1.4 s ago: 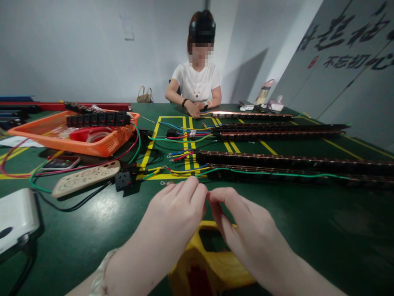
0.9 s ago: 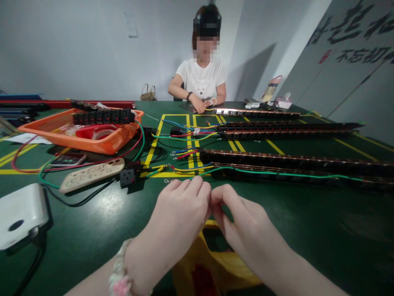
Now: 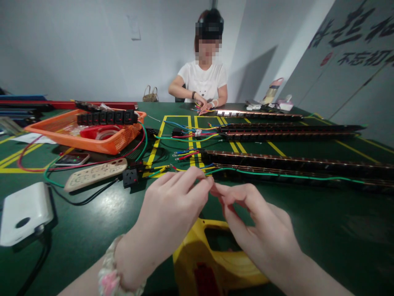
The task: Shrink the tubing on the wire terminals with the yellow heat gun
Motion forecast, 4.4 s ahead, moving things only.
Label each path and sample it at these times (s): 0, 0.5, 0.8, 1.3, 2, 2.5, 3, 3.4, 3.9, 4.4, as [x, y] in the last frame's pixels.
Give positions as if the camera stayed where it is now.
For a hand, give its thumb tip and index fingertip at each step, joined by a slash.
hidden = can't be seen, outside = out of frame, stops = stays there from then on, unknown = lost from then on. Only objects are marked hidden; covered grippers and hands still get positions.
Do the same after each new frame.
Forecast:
colored lead wires with terminals: [209, 171] [209, 171] [209, 171] [209, 171] [209, 171] [209, 171] [209, 171] [209, 171] [209, 171] [189, 174]
left hand: [205, 190]/[210, 186] [202, 191]/[202, 195] [201, 193]/[203, 197] [201, 203]/[201, 201] [207, 204]/[209, 208] [208, 196]/[212, 196] [205, 197]/[204, 203] [204, 199]/[204, 207] [208, 202]/[205, 208] [171, 173]/[166, 177]
right hand: [225, 202]/[225, 206] [219, 206]/[211, 212] [222, 207]/[212, 214] [216, 211]/[210, 225] [225, 222]/[228, 231] [227, 212]/[229, 212] [225, 216]/[219, 215] [227, 217]/[222, 218] [223, 214]/[223, 225] [220, 215]/[216, 220]

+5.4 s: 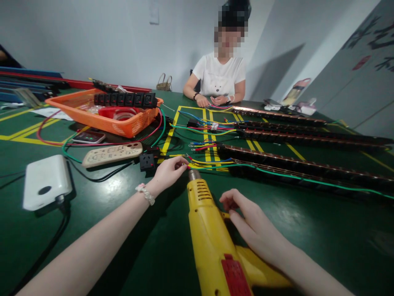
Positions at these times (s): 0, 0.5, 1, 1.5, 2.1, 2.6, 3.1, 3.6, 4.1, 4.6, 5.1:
yellow heat gun: [220, 251] [223, 247] [264, 244] [263, 242] [217, 240] [206, 238] [211, 240] [242, 243] [269, 242] [268, 239] [265, 235]
right hand: [228, 205]/[220, 205] [220, 200]/[221, 224] [262, 202]/[259, 227] [260, 199]/[259, 226] [215, 197]/[221, 225] [204, 195]/[207, 221] [212, 199]/[216, 224] [251, 222]/[241, 230] [267, 227]/[259, 225] [267, 226]/[257, 225] [266, 220]/[255, 214]

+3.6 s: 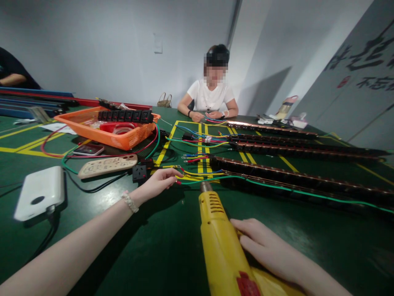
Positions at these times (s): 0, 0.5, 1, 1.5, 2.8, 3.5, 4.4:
yellow heat gun: [229, 259] [258, 258] [257, 255] [255, 251] [212, 254] [204, 254] [253, 241]
left hand: [179, 178]/[183, 178] [180, 179]/[184, 180] [179, 180]/[184, 183] [179, 181]/[183, 182] [177, 172]/[182, 171] [177, 173]/[181, 173] [184, 185]/[183, 184]
right hand: [238, 235]/[229, 244] [256, 241]/[248, 239] [255, 240]/[246, 239] [256, 234]/[245, 228] [217, 221]/[211, 226] [214, 226]/[207, 226] [260, 225]/[251, 231]

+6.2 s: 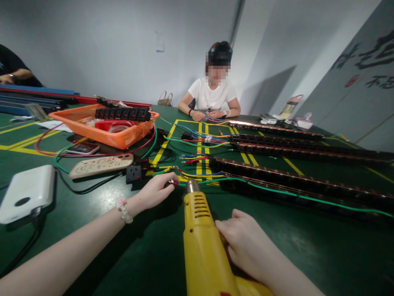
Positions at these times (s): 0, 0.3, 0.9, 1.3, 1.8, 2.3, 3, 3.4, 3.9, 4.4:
yellow heat gun: [208, 261] [208, 264] [192, 265] [193, 262] [231, 259] [255, 268] [245, 272] [251, 268] [248, 265] [196, 265]
left hand: [173, 185]/[178, 186] [174, 183]/[178, 183] [172, 182]/[184, 177] [172, 185]/[185, 180] [173, 191]/[186, 184] [179, 182]/[178, 185] [175, 175]/[175, 178] [176, 176]/[176, 180] [173, 174]/[179, 176] [173, 174]/[181, 175]
right hand: [227, 240]/[217, 240] [224, 239]/[218, 241] [213, 240]/[205, 239] [215, 239]/[209, 239] [240, 231]/[232, 237] [263, 233]/[255, 240] [258, 243]/[246, 246] [261, 238]/[251, 242] [257, 236]/[248, 240] [216, 236]/[211, 240]

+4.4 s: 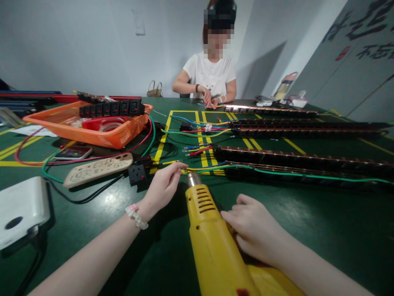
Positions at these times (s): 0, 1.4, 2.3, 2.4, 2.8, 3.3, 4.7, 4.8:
yellow heat gun: [219, 257] [208, 257] [272, 255] [275, 255] [275, 255] [258, 254] [208, 276] [206, 275]
left hand: [180, 170]/[188, 169] [180, 167]/[185, 162] [181, 170]/[184, 171] [182, 172]/[184, 176] [187, 175]/[178, 188] [183, 168]/[182, 176] [183, 173]/[184, 168] [183, 172]/[184, 168]
right hand: [234, 226]/[229, 231] [221, 240]/[188, 203] [282, 224]/[253, 191] [282, 226]/[255, 192] [280, 227]/[252, 193] [266, 229]/[236, 196] [226, 244]/[185, 214] [225, 245]/[185, 214]

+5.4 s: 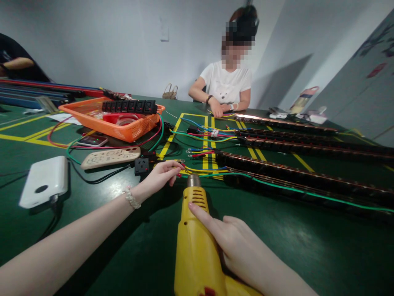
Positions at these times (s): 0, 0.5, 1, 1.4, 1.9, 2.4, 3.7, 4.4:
yellow heat gun: [199, 259] [234, 253] [252, 254] [252, 253] [205, 258] [186, 258] [247, 251] [248, 253]
left hand: [182, 168]/[183, 170] [182, 167]/[183, 169] [183, 175]/[180, 180] [183, 170]/[171, 183] [183, 166]/[170, 178] stops
right hand: [222, 238]/[189, 203] [252, 233]/[224, 201] [265, 232]/[241, 200] [260, 234]/[240, 202] [225, 240]/[194, 204] [207, 239]/[176, 203] [265, 229]/[237, 195] [263, 231]/[238, 197]

